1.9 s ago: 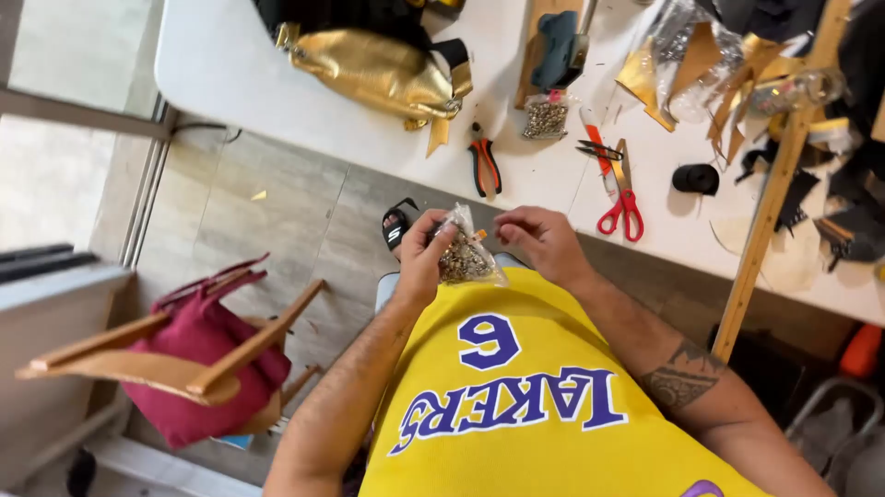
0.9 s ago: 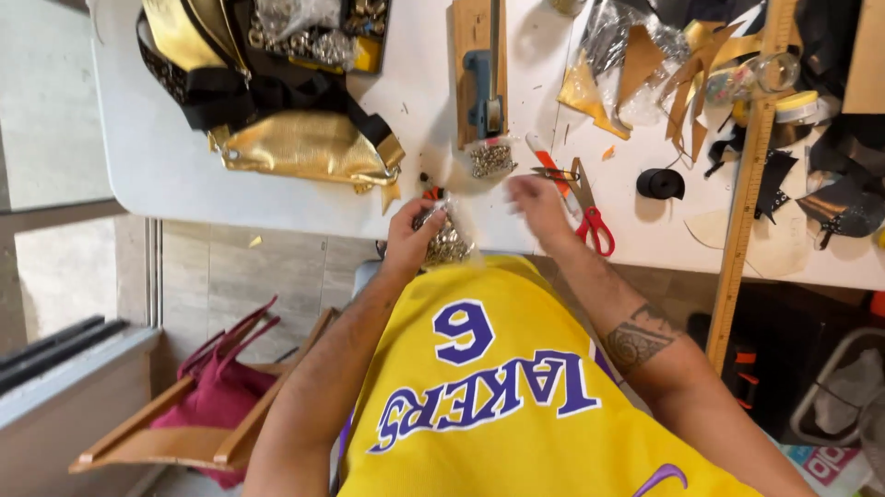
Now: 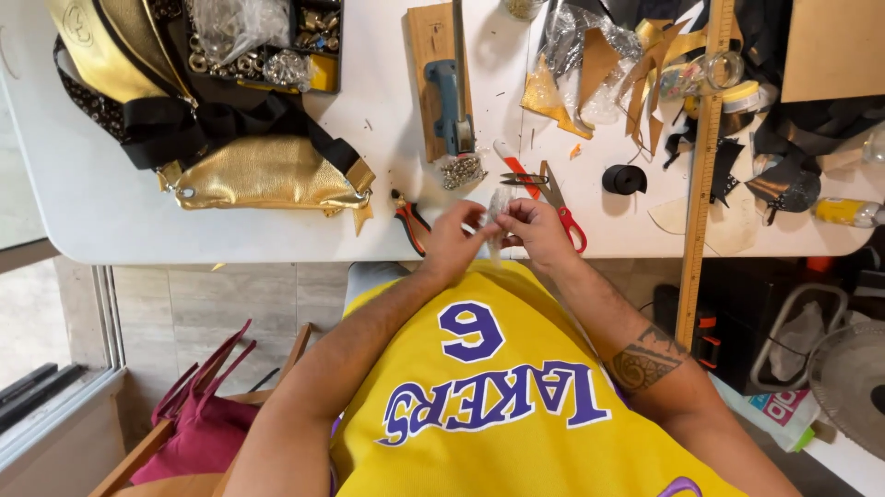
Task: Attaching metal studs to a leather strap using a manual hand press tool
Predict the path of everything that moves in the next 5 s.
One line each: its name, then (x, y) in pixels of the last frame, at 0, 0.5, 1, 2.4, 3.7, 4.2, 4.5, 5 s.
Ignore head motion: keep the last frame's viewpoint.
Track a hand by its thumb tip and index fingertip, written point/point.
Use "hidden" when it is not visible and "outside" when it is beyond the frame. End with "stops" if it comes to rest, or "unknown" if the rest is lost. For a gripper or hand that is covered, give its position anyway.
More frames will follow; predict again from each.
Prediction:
large clear bag of metal studs: (496, 221) (527, 173) (554, 151) (558, 83) stops
gold pouch with plain black strap: (263, 168) (263, 168) (263, 168) (253, 160) (222, 173) (250, 173) (260, 169) (222, 181)
left hand: (500, 225)/(485, 211) (519, 192)/(521, 183) (290, 194)/(293, 183) (177, 192)/(160, 168) (270, 183)/(238, 139) (250, 176)/(246, 168) (218, 193)/(201, 193) (226, 230)/(218, 201)
right hand: (491, 216)/(498, 215) (539, 166)/(543, 169) (587, 145)/(589, 146) (560, 124)/(559, 132) (260, 204)/(239, 143) (284, 179)/(270, 145) (290, 193)/(277, 147) (247, 207)/(237, 189)

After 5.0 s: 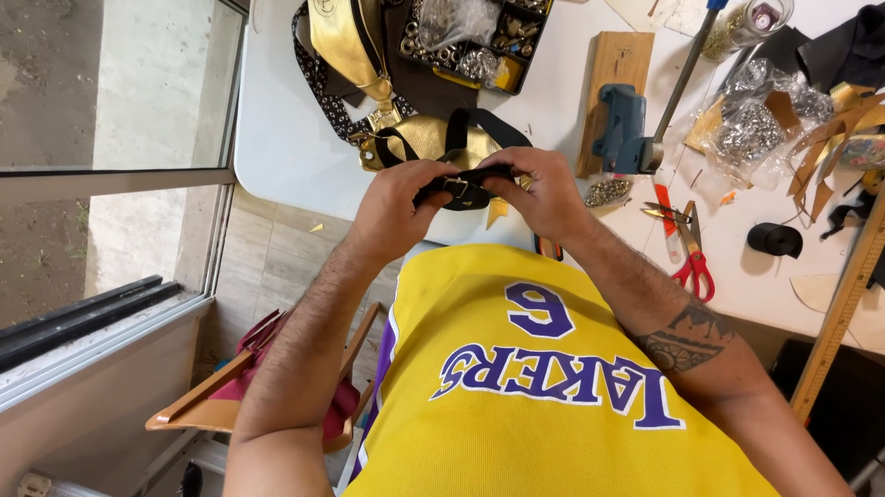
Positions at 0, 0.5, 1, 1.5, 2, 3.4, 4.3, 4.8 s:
gold pouch with plain black strap: (440, 152) (445, 159) (445, 149) (445, 149) (442, 148) (460, 152) (478, 169) (479, 171)
left hand: (451, 194)/(459, 167) (465, 191)/(471, 168) (463, 171)/(460, 178) (474, 176)/(479, 158) (485, 182)/(486, 178) (489, 186)/(485, 185) (494, 232)/(503, 210) (516, 220)/(517, 218)
right hand: (479, 179)/(478, 161) (484, 176)/(483, 172) (493, 193)/(490, 137) (490, 189)/(500, 188) (491, 196)/(506, 176) (532, 169)/(521, 164) (531, 208)/(533, 200) (532, 211)/(531, 201)

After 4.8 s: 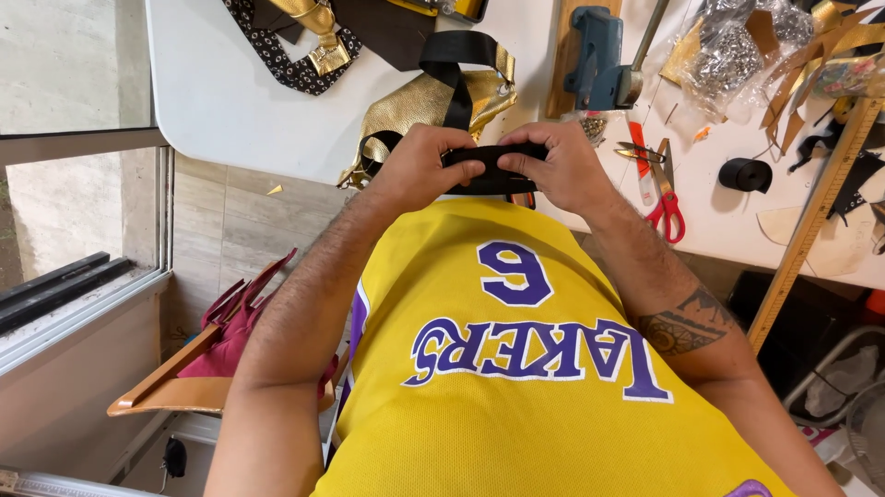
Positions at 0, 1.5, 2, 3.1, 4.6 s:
left hand: (480, 168)/(481, 166) (489, 153)/(485, 120) (501, 152)/(509, 133) (502, 148)/(504, 144) (471, 141)/(491, 135)
right hand: (497, 157)/(496, 145) (504, 153)/(519, 139) (497, 156)/(520, 160) (509, 158)/(523, 144) (489, 157)/(494, 151)

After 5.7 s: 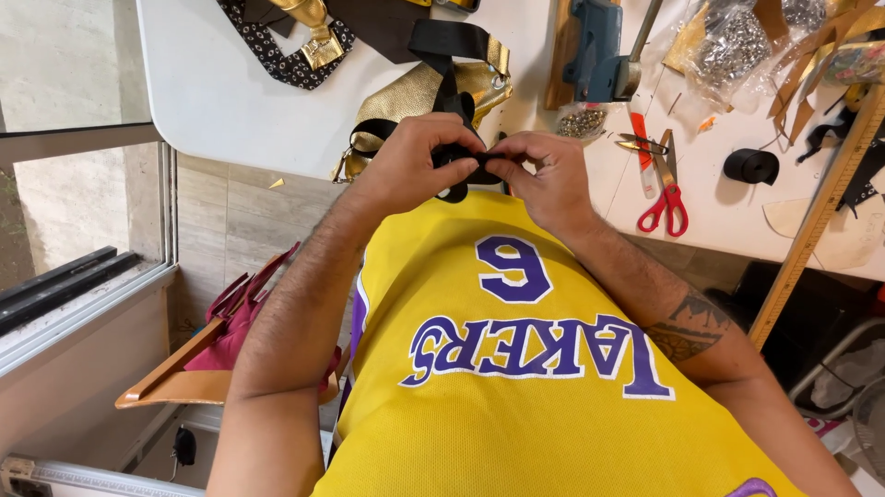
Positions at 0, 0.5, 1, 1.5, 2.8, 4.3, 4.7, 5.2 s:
left hand: (473, 161)/(481, 155) (474, 174)/(497, 109) (467, 167)/(471, 97) (464, 182)/(481, 97) (489, 190)/(491, 149) (473, 139)/(466, 127) (470, 139)/(456, 134) (470, 150)/(456, 139)
right hand: (482, 161)/(488, 151) (485, 157)/(487, 146) (470, 198)/(472, 132) (462, 205)/(466, 146) (488, 153)/(488, 153) (488, 132)/(485, 138) (487, 136)/(495, 125) (483, 144)/(485, 138)

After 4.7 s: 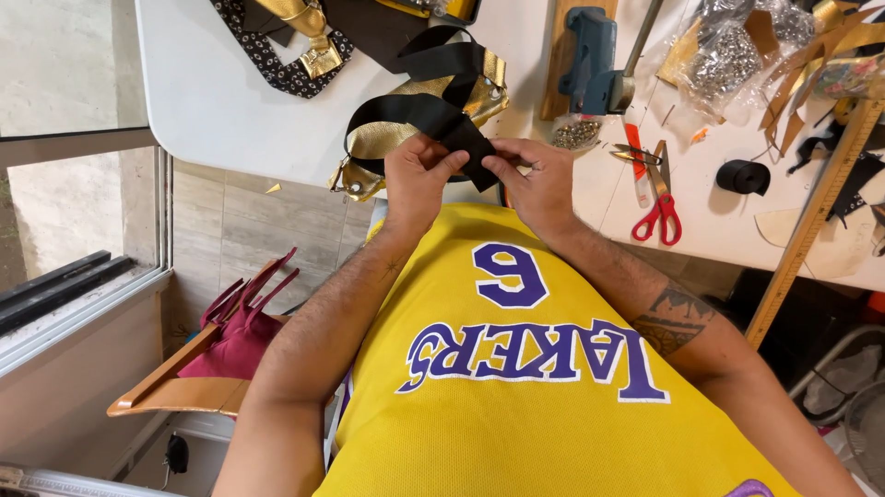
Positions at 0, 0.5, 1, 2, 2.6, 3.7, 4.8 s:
gold pouch with plain black strap: (426, 117) (425, 122) (422, 121) (426, 119) (424, 116) (454, 115) (483, 114)
small clear bag of metal studs: (575, 134) (575, 134) (575, 134) (575, 134) (575, 134) (576, 136) (695, 115)
left hand: (468, 153)/(454, 148) (468, 164)/(454, 153) (473, 165)/(468, 147) (472, 165)/(460, 129) (472, 167)/(447, 127) (479, 196)/(469, 192) (576, 188)/(582, 188)
right hand: (485, 152)/(493, 140) (481, 159)/(483, 154) (482, 155)/(488, 147) (485, 157)/(491, 148) (482, 162)/(485, 162) (592, 130)/(597, 110) (614, 157)/(574, 170)

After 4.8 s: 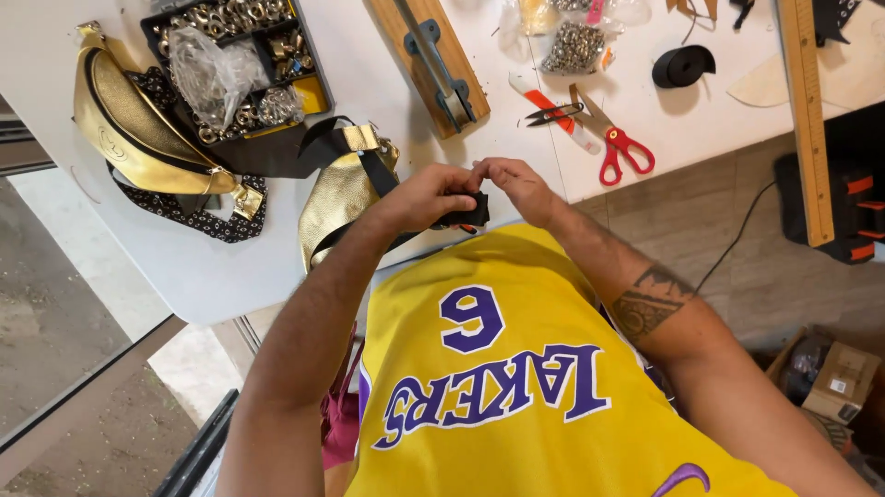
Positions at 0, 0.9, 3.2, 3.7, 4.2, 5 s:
gold pouch with plain black strap: (353, 196) (367, 198) (383, 196) (385, 188) (392, 193) (385, 197)
blue hand press with lever on wooden base: (436, 69) (436, 69) (436, 69) (449, 85) (464, 101) (437, 103)
left hand: (475, 204)/(482, 199) (465, 167)/(466, 166) (482, 109)/(479, 111) (482, 109)/(484, 106) (479, 115)/(488, 122) (476, 115)/(481, 125)
right hand: (490, 160)/(469, 186) (468, 188)/(461, 142) unknown

